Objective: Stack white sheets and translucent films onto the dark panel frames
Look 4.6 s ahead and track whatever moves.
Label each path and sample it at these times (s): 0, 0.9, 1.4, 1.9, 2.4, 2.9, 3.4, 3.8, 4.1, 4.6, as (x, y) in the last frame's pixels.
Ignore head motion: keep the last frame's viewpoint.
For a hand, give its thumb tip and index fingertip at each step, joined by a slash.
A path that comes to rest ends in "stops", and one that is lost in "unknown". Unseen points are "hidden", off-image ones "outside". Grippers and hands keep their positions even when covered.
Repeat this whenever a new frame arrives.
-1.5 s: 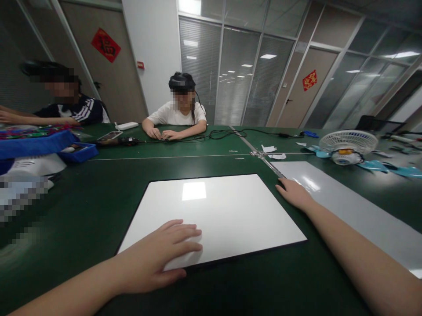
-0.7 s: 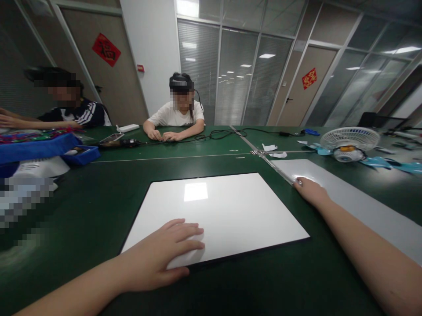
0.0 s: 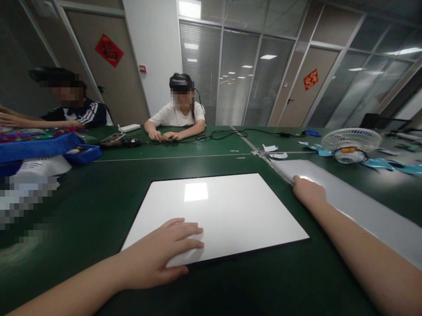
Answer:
translucent plastic film: (345, 198) (340, 198) (338, 199) (333, 199) (336, 200) (340, 198) (338, 198) (340, 198) (337, 200) (315, 200)
right hand: (299, 186)/(295, 185) (291, 184)/(289, 186) (292, 184)/(289, 185) (288, 185)/(285, 184) (292, 183)/(287, 183) (293, 184)/(286, 181) (293, 183)/(286, 180) (295, 185)/(291, 186) (288, 187)/(283, 187) (275, 192)/(268, 188)

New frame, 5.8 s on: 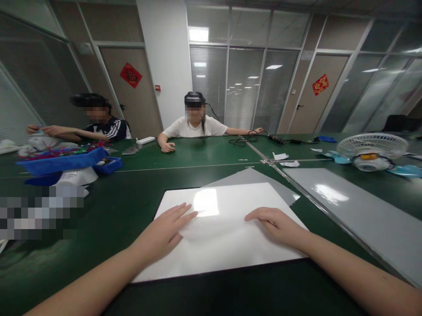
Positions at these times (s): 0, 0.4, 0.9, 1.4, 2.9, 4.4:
left hand: (179, 230)/(197, 215) (177, 233)/(196, 221) (169, 232)/(190, 216) stops
right hand: (261, 219)/(246, 222) (259, 220)/(245, 221) (275, 202)/(264, 198) (281, 197)/(275, 199) (283, 193)/(278, 188) (282, 194)/(281, 190)

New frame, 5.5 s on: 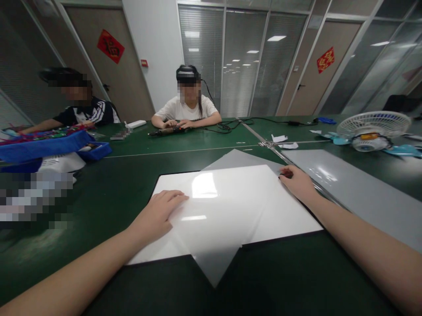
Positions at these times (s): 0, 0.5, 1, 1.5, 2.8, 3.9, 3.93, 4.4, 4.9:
translucent plastic film: (228, 195) (226, 197) (227, 196) (227, 195) (227, 198) (226, 188) (226, 188) (224, 184) (220, 181)
left hand: (169, 215)/(188, 201) (162, 220)/(187, 202) (163, 222)/(188, 205) (172, 214)/(183, 196) (169, 216)/(187, 201) (166, 211)/(182, 198) (167, 210)/(181, 198) (171, 208)/(182, 198) (164, 189)/(169, 200)
right hand: (282, 177)/(280, 172) (281, 177)/(279, 173) (284, 177)/(281, 172) (283, 177)/(281, 173) (284, 178)/(280, 173) (281, 175)/(279, 171) (281, 175)/(279, 171) (281, 175)/(277, 172) (283, 170)/(286, 163)

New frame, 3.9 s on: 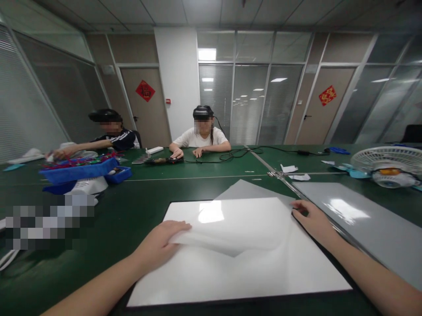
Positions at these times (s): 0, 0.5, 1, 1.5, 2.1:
translucent plastic film: (236, 219) (234, 215) (229, 212) (228, 211) (235, 239)
left hand: (176, 240)/(191, 228) (180, 238)/(191, 228) (176, 217)/(179, 229) (171, 210)/(171, 211) (175, 220)/(169, 225)
right hand: (295, 209)/(291, 204) (294, 209)/(290, 204) (296, 203)/(299, 196) (301, 201)/(298, 196) (289, 212)/(285, 207)

